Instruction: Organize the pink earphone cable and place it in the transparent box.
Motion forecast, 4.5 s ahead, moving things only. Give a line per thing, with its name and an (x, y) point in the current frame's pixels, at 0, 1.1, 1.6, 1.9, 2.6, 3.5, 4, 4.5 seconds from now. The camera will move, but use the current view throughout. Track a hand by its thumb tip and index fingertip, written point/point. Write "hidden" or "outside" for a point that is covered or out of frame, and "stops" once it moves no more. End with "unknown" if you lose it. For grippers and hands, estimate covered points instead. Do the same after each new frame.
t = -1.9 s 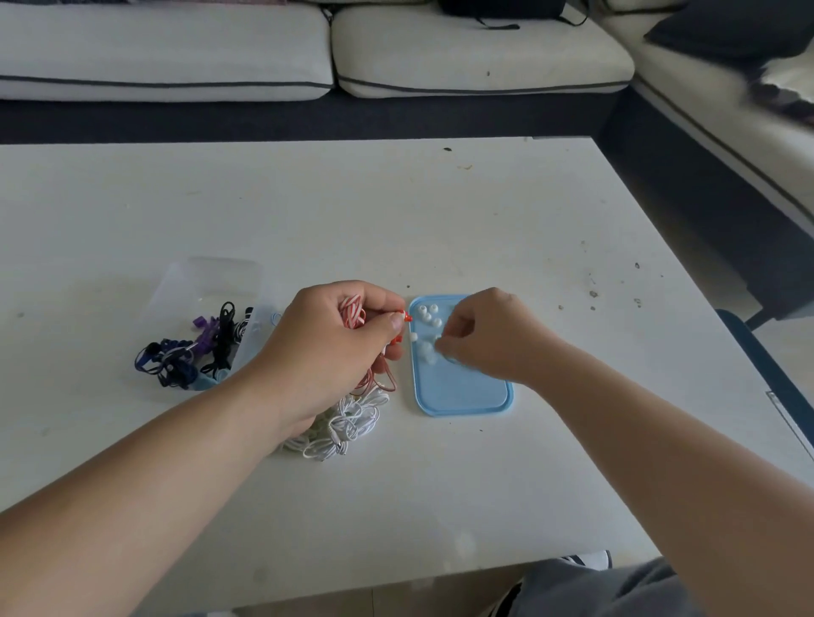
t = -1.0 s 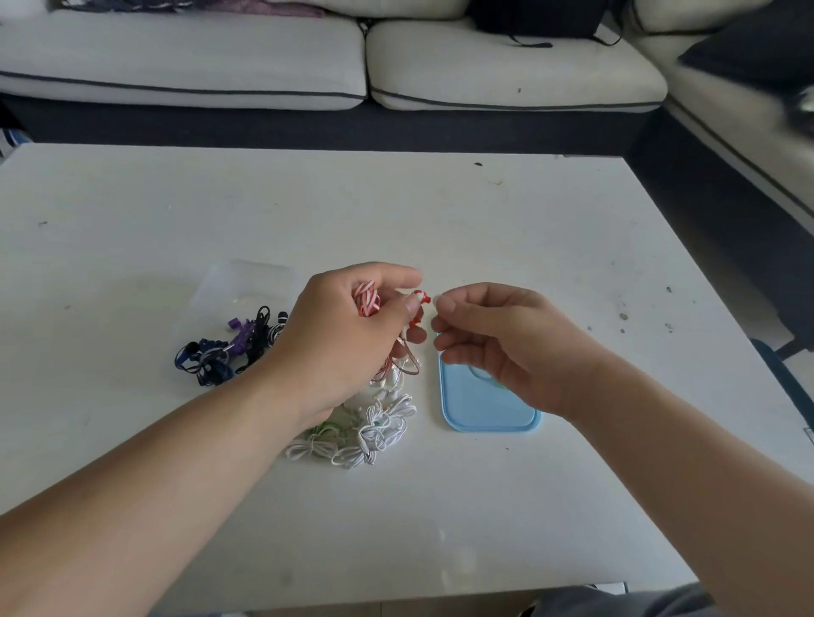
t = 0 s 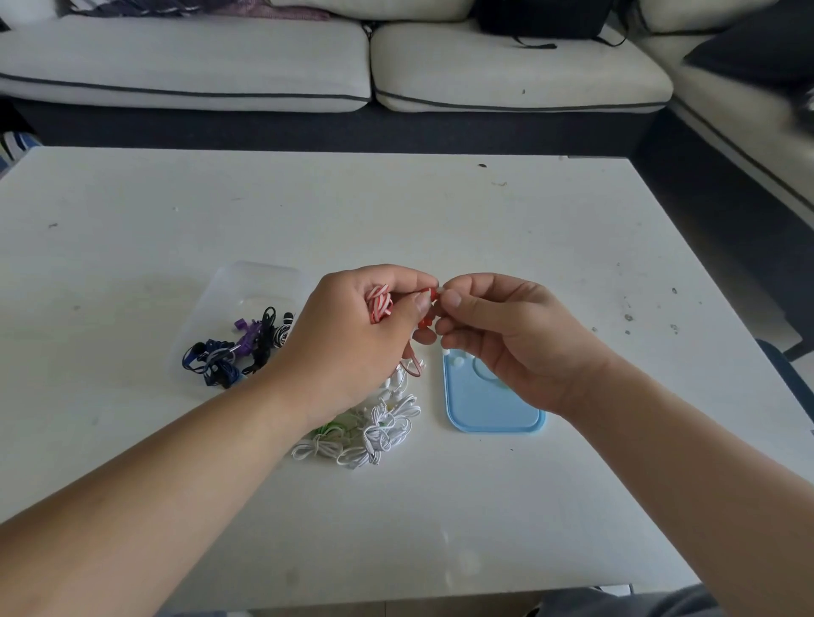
pink earphones: (385, 315) (372, 309) (380, 322) (379, 323) (377, 325) (371, 320) (379, 338) (375, 343)
white silicone ear tip: (441, 290) (421, 281) (431, 285) (429, 287) (429, 290) (412, 286) hidden hidden
left hand: (418, 299)/(434, 287) (402, 286)/(422, 278) (412, 289)/(427, 272) (409, 292)/(425, 277) (410, 292)/(428, 280) (412, 284)/(412, 266) (422, 299)/(428, 304) (426, 313)/(427, 318)
right hand: (447, 305)/(441, 307) (435, 296)/(423, 296) (439, 294)/(423, 297) (435, 301)/(425, 302) (441, 299)/(422, 303) (418, 322)/(416, 319) (438, 305)/(436, 295) (474, 359)/(472, 367)

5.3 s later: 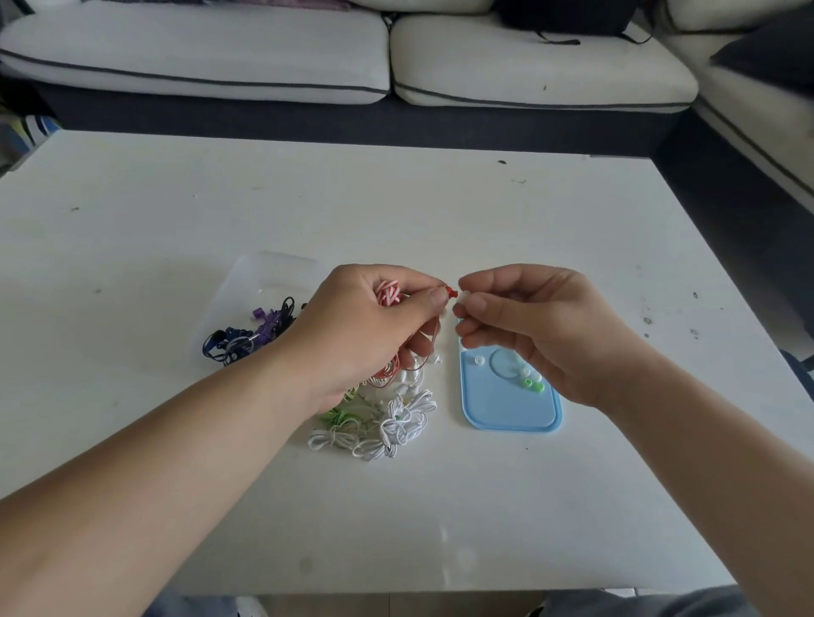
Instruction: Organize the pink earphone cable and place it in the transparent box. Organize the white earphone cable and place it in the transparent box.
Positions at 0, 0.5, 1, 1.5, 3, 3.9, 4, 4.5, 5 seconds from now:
pink earphones: (392, 321) (402, 319) (407, 315) (403, 314) (395, 310) (261, 285) (277, 300) (258, 308) (258, 308)
left hand: (443, 294)/(452, 301) (450, 300)/(461, 312) (450, 302)/(460, 314) (447, 302)/(455, 311) (439, 297)/(450, 301) (270, 296)/(263, 259) (272, 295)/(262, 265) (331, 397)/(362, 405) (409, 404)/(396, 398)
right hand: (475, 311)/(463, 291) (479, 310)/(460, 301) (476, 311)/(469, 309) (472, 309)/(462, 300) (471, 302)/(453, 302) (328, 307)/(329, 321) (343, 301)/(342, 312) (393, 366)/(396, 384) (428, 395)/(406, 402)

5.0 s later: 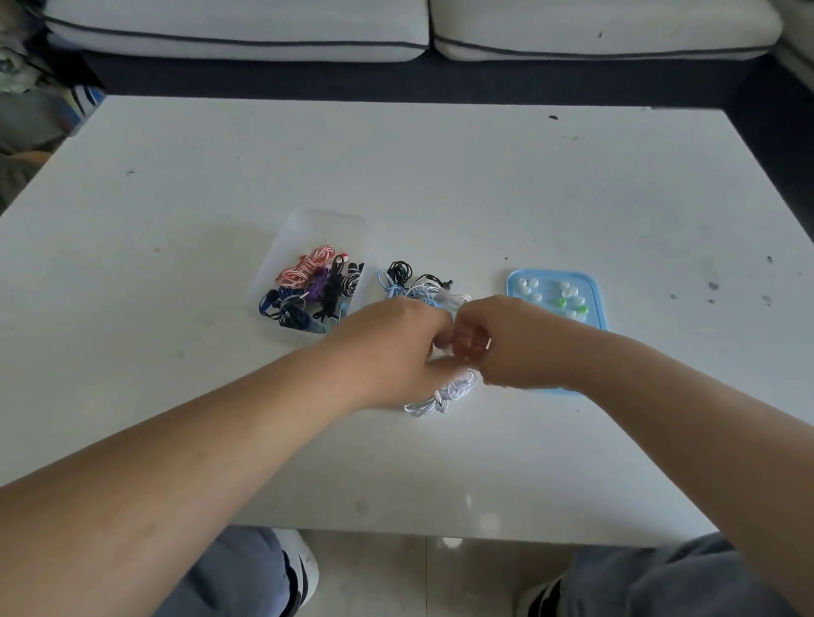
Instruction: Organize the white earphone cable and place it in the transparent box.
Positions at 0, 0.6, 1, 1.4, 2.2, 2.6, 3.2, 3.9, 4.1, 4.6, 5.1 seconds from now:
white earphones: hidden (454, 339) (445, 314) (478, 300) (478, 299) (476, 301) (492, 288) (495, 289) (487, 287) (488, 288) (489, 279)
white silicone ear tip: (537, 319) (537, 319) (537, 319) (537, 319) (537, 319) (537, 319) (537, 319) (537, 319) (533, 315) (523, 306) (524, 254)
left hand: (464, 360)/(450, 354) (446, 330)/(455, 328) (442, 312)/(470, 307) (486, 305)/(519, 306) (491, 264)/(493, 265) (482, 265)/(490, 263) (500, 268)/(504, 270) (504, 280)/(510, 261) (497, 270)/(505, 264) (495, 274)/(505, 274) (497, 254)/(510, 239)
right hand: (481, 352)/(461, 358) (497, 354)/(497, 360) (491, 317)/(475, 288) (504, 284)/(491, 290) (509, 293)/(488, 268) (512, 279)/(494, 279) (508, 298)/(503, 300) (557, 299)/(550, 310) (547, 314)/(540, 326) (542, 309)/(541, 315) (527, 264)/(521, 255)

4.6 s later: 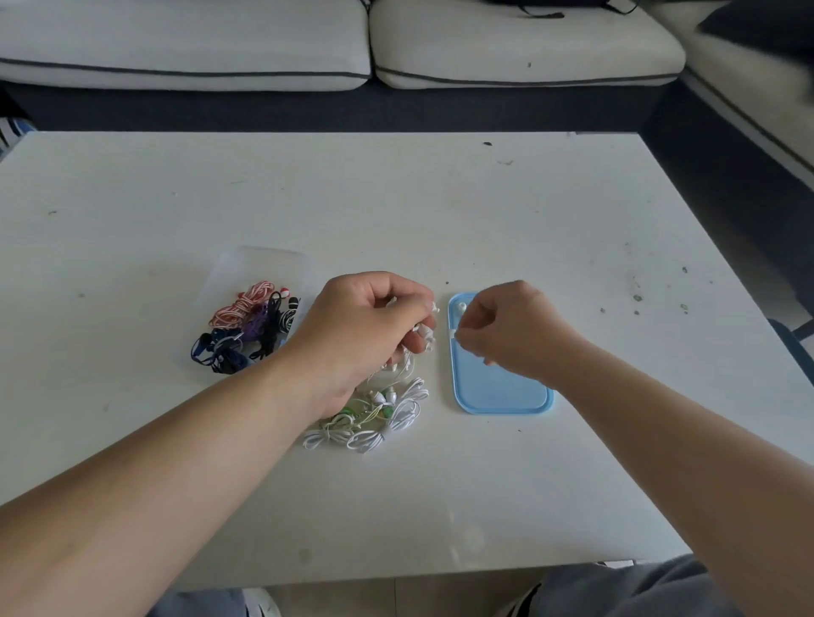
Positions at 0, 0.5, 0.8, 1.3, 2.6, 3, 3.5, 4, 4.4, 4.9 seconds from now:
white earphones: (412, 323) (409, 315) (408, 306) (408, 303) (405, 303) (400, 306) (391, 312) (378, 304) stops
white silicone ear tip: (454, 335) (441, 289) (446, 279) (443, 278) (434, 276) (431, 278) (416, 278) (404, 268) (411, 262) (410, 264)
white silicone ear tip: (454, 333) (454, 333) (454, 333) (454, 333) (454, 333) (454, 333) (440, 309) (424, 281) stops
left hand: (423, 306)/(431, 306) (421, 287)/(432, 272) (421, 282)/(433, 269) (424, 281)/(433, 266) (422, 279)/(430, 267) (424, 298)/(428, 271) (417, 305)/(410, 274) (406, 292)/(398, 261) (409, 286)/(402, 252) (408, 287)/(401, 253)
right hand: (476, 334)/(475, 340) (450, 296)/(445, 286) (452, 295)/(438, 284) (454, 298)/(439, 289) (445, 282)/(420, 287) (474, 289)/(472, 298) (465, 326)/(453, 332) (432, 293)/(430, 279) (438, 296)/(422, 282) (437, 294)/(421, 284)

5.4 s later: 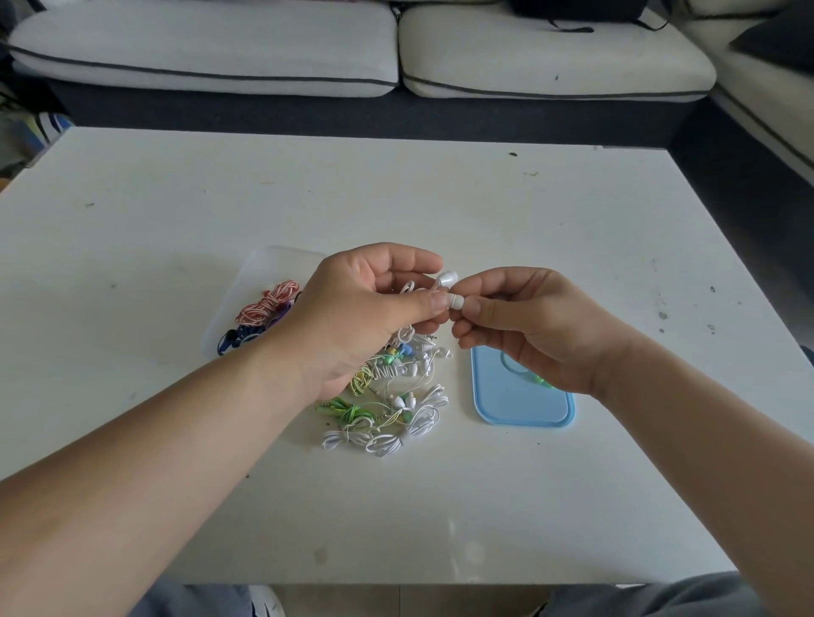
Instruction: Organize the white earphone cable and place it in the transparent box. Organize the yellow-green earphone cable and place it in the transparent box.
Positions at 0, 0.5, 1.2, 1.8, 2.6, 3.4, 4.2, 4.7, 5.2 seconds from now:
white earphones: (413, 309) (399, 314) (276, 283) (275, 308) stops
yellow-green earphones: (362, 378) (362, 378) (362, 378) (371, 366) (382, 349) (412, 345) (357, 315) (379, 338) (403, 323)
white coiled earphones: (403, 369) (403, 369) (403, 369) (403, 369) (403, 369) (448, 329) (422, 335) (396, 369) (396, 369)
white silicone ear tip: (450, 277) (422, 280) hidden hidden hidden hidden hidden hidden hidden
white silicone ear tip: (457, 302) (433, 299) hidden hidden hidden hidden hidden hidden hidden
left hand: (442, 303)/(439, 268) (423, 302)/(418, 273) (263, 303)/(286, 278) (337, 403)/(368, 416) (369, 351)/(377, 346) (412, 326)/(424, 310) (385, 292)/(389, 299) (408, 291)/(415, 304) (411, 305)/(436, 289)
right hand: (469, 313)/(450, 304) (445, 306)/(435, 312) (336, 321)/(336, 336) (401, 393)/(400, 410) (421, 399)/(440, 411) (424, 346)/(419, 300) (438, 350)/(447, 370) (418, 318)/(407, 288) (431, 312)/(417, 316)

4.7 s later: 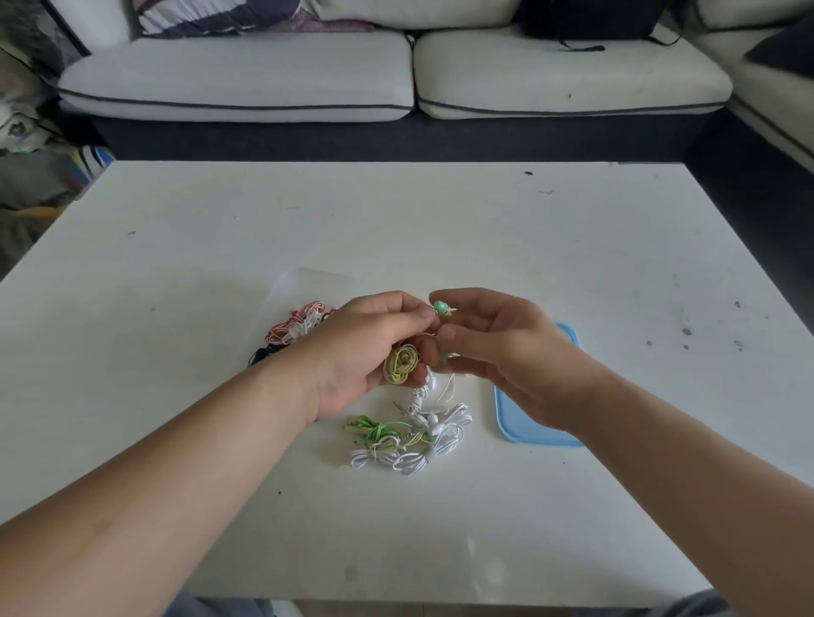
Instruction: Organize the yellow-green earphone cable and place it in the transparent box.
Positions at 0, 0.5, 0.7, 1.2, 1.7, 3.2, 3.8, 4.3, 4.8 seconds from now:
yellow-green earphones: (404, 359) (427, 343) (426, 330) (431, 332) (456, 365) (503, 382) (458, 351) (458, 356) (456, 360)
left hand: (432, 314)/(439, 327) (435, 327)/(459, 311) (426, 311)/(438, 303) (432, 307)/(439, 299) (471, 314)/(478, 305) (522, 341)/(530, 336) (469, 311)/(475, 302) (471, 311)/(482, 305) (478, 310)/(484, 302)
right hand: (442, 340)/(431, 310) (454, 333)/(441, 337) (461, 352)/(443, 328) (457, 336)/(448, 327) (478, 350)/(482, 345) (558, 365)/(562, 369) (499, 324)/(491, 328) (510, 320)/(497, 327) (505, 313)/(486, 315)

